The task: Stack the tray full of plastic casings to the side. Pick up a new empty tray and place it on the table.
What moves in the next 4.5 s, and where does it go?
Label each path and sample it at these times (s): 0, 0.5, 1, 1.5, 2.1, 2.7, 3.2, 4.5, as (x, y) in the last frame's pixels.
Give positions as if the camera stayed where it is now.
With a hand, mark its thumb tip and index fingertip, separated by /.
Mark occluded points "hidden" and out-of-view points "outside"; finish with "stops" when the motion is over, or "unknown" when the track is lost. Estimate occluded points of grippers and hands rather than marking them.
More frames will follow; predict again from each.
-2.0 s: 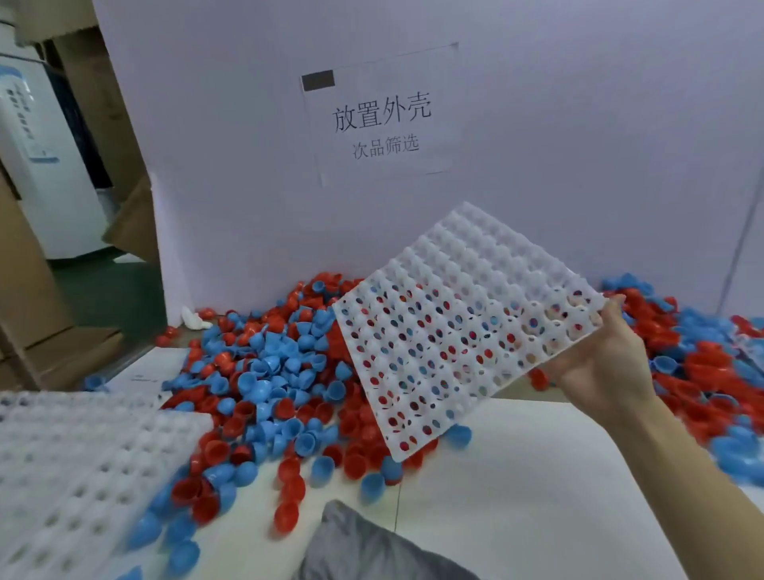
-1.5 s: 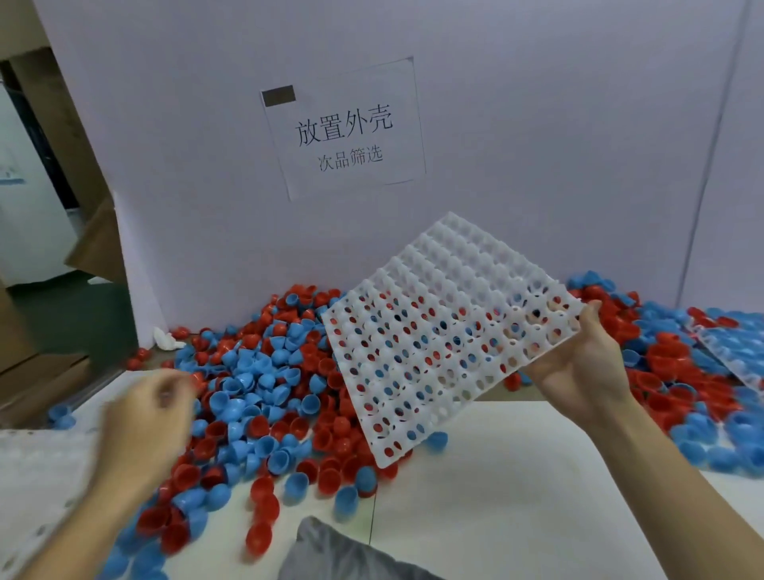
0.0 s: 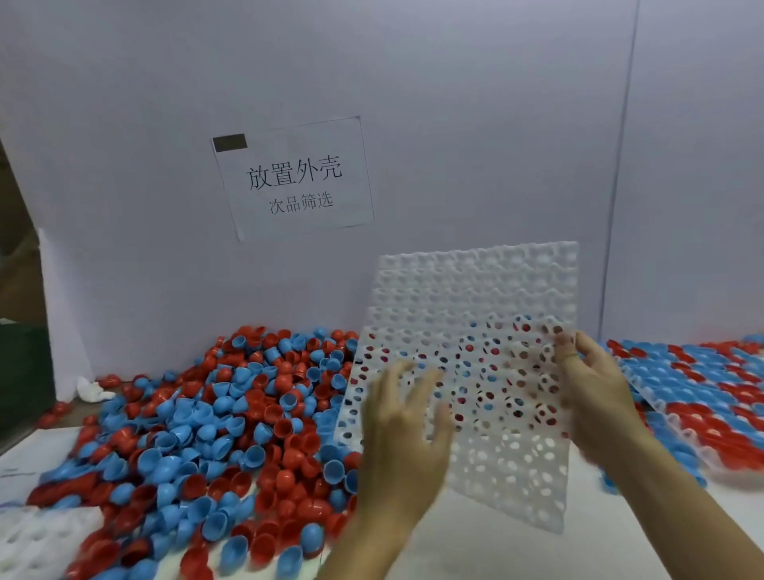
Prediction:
white perforated plastic tray: (466, 373) (505, 366) (488, 346) (494, 357) (550, 463) (494, 520) (502, 497) (489, 475)
left hand: (445, 392)/(439, 362) (402, 390)/(385, 386) (517, 446)/(511, 415) (393, 361)/(355, 363) (424, 489)/(412, 523) (377, 517)/(364, 575) (405, 494)/(383, 517) (352, 457)/(365, 447)
right hand: (561, 329)/(535, 327) (637, 336)/(603, 322) (535, 317)/(523, 311) (591, 330)/(546, 328) (588, 379)/(597, 407) (568, 471)/(578, 488) (558, 435)/(579, 445) (532, 430)/(549, 422)

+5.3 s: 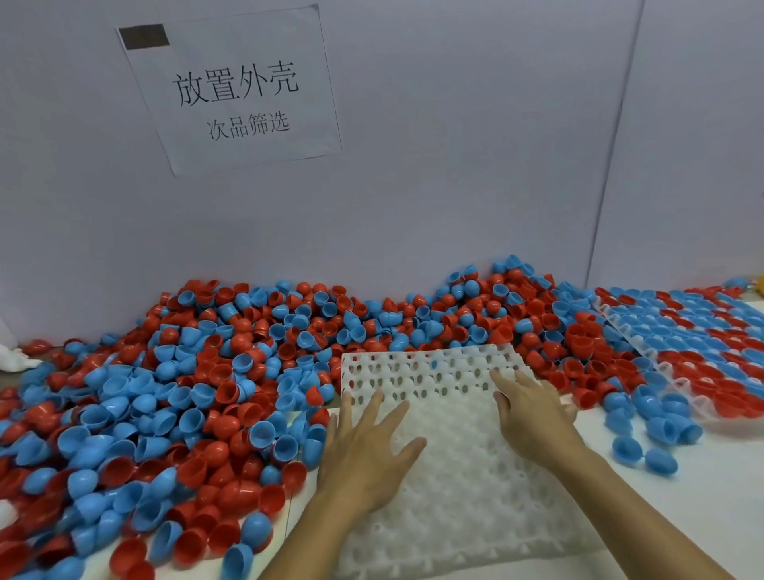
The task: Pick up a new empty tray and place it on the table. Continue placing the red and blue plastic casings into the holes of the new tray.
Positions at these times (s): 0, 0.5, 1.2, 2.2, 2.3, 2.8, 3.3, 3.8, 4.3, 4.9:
white perforated plastic tray: (451, 445) (444, 444) (463, 433) stops
red plastic casing: hidden hidden hidden (359, 408) (359, 414) (360, 509) (363, 531) (363, 524) stops
blue plastic casing: hidden hidden hidden hidden hidden hidden hidden hidden (331, 387) (379, 414)
left hand: (420, 433)/(403, 393) (423, 428)/(400, 386) (309, 378)/(319, 368) (359, 394)/(360, 381) (333, 377)/(341, 375) (302, 367)/(314, 367) (272, 382)/(277, 384) (265, 418)/(267, 422) (309, 387)/(316, 383) (351, 371)/(367, 398)
right hand: (499, 388)/(493, 365) (479, 367)/(477, 349) (404, 374)/(385, 367) (363, 410)/(351, 402) (360, 416)/(351, 404) (356, 512)/(356, 492) (355, 530)/(353, 503) (354, 435)/(348, 445) (358, 396)/(346, 391) (372, 420)/(366, 408)

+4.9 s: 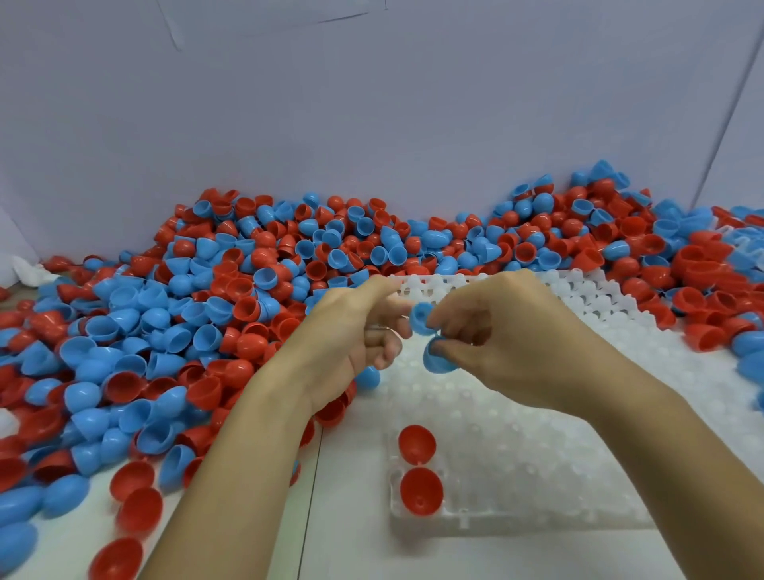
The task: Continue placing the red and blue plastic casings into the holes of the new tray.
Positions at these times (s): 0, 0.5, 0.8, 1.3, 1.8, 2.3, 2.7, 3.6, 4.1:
blue plastic casing: (433, 338) (460, 455) (459, 459) (458, 467) stops
blue plastic casing: hidden hidden hidden (363, 340) (422, 308) (431, 312) (480, 363) (498, 467) (500, 467)
left hand: (399, 283)/(419, 317) (338, 288)/(345, 307) (371, 337)/(370, 332) (383, 345)/(374, 344) (433, 320)/(425, 287) (432, 301)/(429, 278) (436, 311)/(434, 279) (368, 346)/(355, 353) (391, 308)/(381, 314)
right hand: (428, 342)/(419, 328) (444, 461)/(459, 445) unknown

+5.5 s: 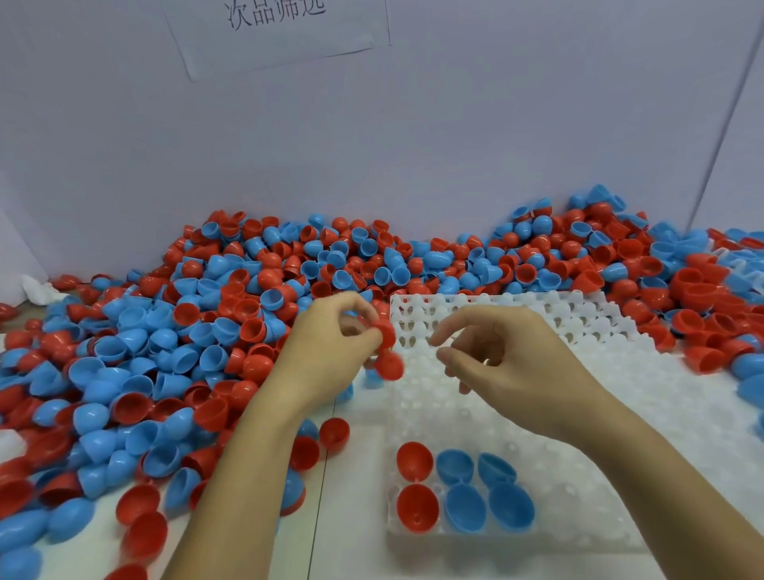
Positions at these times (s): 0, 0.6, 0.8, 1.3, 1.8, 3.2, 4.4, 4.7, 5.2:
white perforated plastic tray: (535, 392) (535, 392) (535, 392) (535, 392) (535, 392) (535, 392) (535, 392) (535, 392) (554, 403)
red plastic casing: (386, 350) (453, 331) (457, 342) (545, 442) (548, 496) (533, 496) stops
red plastic casing: hidden hidden hidden hidden hidden (395, 345) (444, 336) (455, 342) (520, 356)
left hand: (378, 331)/(385, 325) (443, 319)/(445, 327) (451, 338)/(451, 344) (432, 319)/(435, 323) (382, 308)/(389, 312) (422, 319)/(403, 314) (451, 312)/(440, 309) (439, 302)/(451, 318) (407, 380)/(398, 402)
right hand: (437, 348)/(430, 345) (447, 328)/(443, 314) (455, 341)/(449, 328) (521, 442)/(522, 434) (529, 500)/(522, 478) (430, 351)/(425, 336) (445, 349)/(454, 330) (458, 351)/(449, 328) (514, 357)/(505, 343)

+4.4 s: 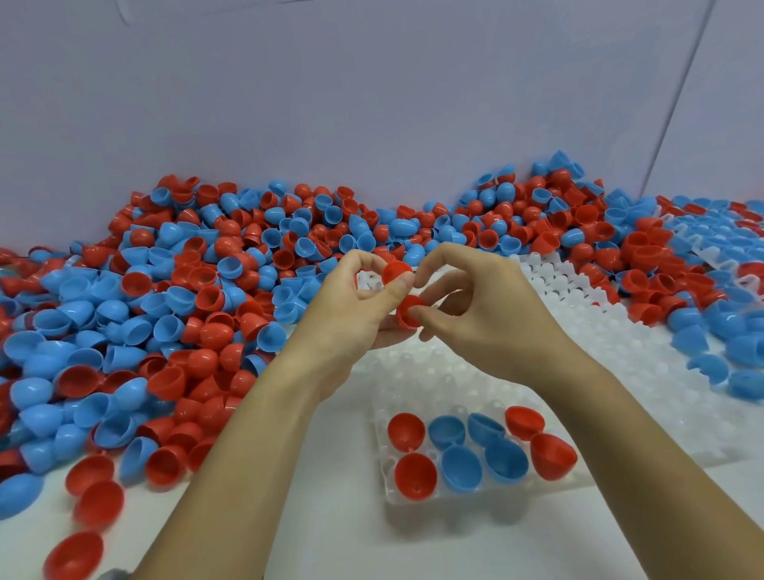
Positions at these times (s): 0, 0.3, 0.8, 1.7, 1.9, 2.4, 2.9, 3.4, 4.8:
white perforated plastic tray: (513, 356) (513, 356) (506, 356) (484, 358) stops
red plastic casing: (403, 295) (414, 302) (478, 315) (525, 433) (527, 436) (528, 443) stops
blue plastic casing: hidden hidden hidden hidden hidden hidden (336, 329) (335, 316) (527, 348)
left hand: (411, 272)/(401, 270) (399, 263)/(412, 280) (371, 343)/(362, 365) (416, 301)/(403, 315) (408, 303)/(397, 315) (304, 277)/(307, 284) (323, 316)/(331, 320) (330, 306)/(351, 304) (385, 291)/(387, 274)
right hand: (405, 309)/(412, 289) (418, 311)/(407, 288) (472, 316)/(464, 303) (506, 442)/(508, 424) (512, 444)/(511, 430) (503, 391)/(490, 384) (461, 299)/(444, 302) (452, 290)/(435, 293) (515, 347)/(514, 342)

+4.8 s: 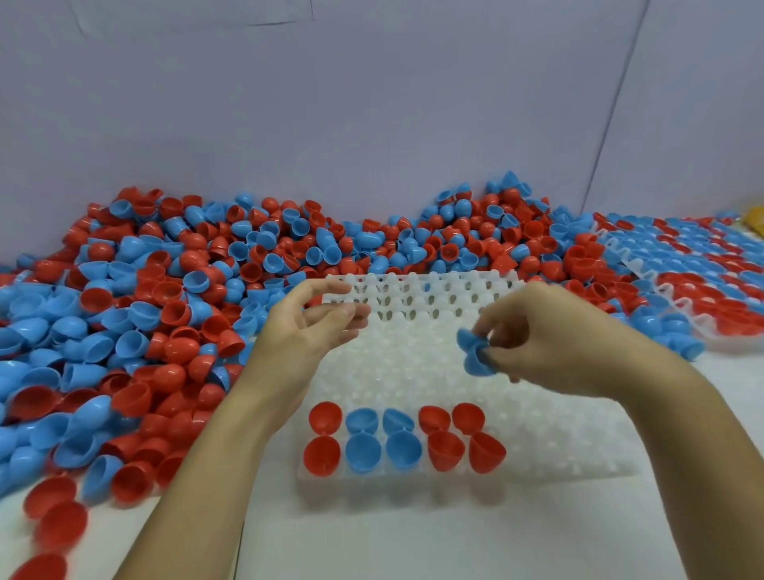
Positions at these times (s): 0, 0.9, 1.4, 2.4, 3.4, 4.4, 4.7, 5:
blue plastic casing: (476, 353) (512, 431) stops
blue plastic casing: hidden hidden hidden hidden (374, 288) (546, 415) (545, 429) (545, 427)
left hand: (350, 303)/(351, 288) (322, 295)/(332, 281) (302, 348)/(317, 325) (290, 350)/(288, 331) (375, 309)/(378, 303) (376, 305)/(372, 295) (346, 291)/(345, 280) (257, 291)/(271, 274)
right hand: (466, 353)/(465, 348) (499, 390)/(479, 374) (440, 269)/(419, 265) (442, 283)/(422, 277) (387, 281)/(381, 272) (532, 420)/(531, 407) (528, 436)/(524, 422) (491, 329)/(471, 320)

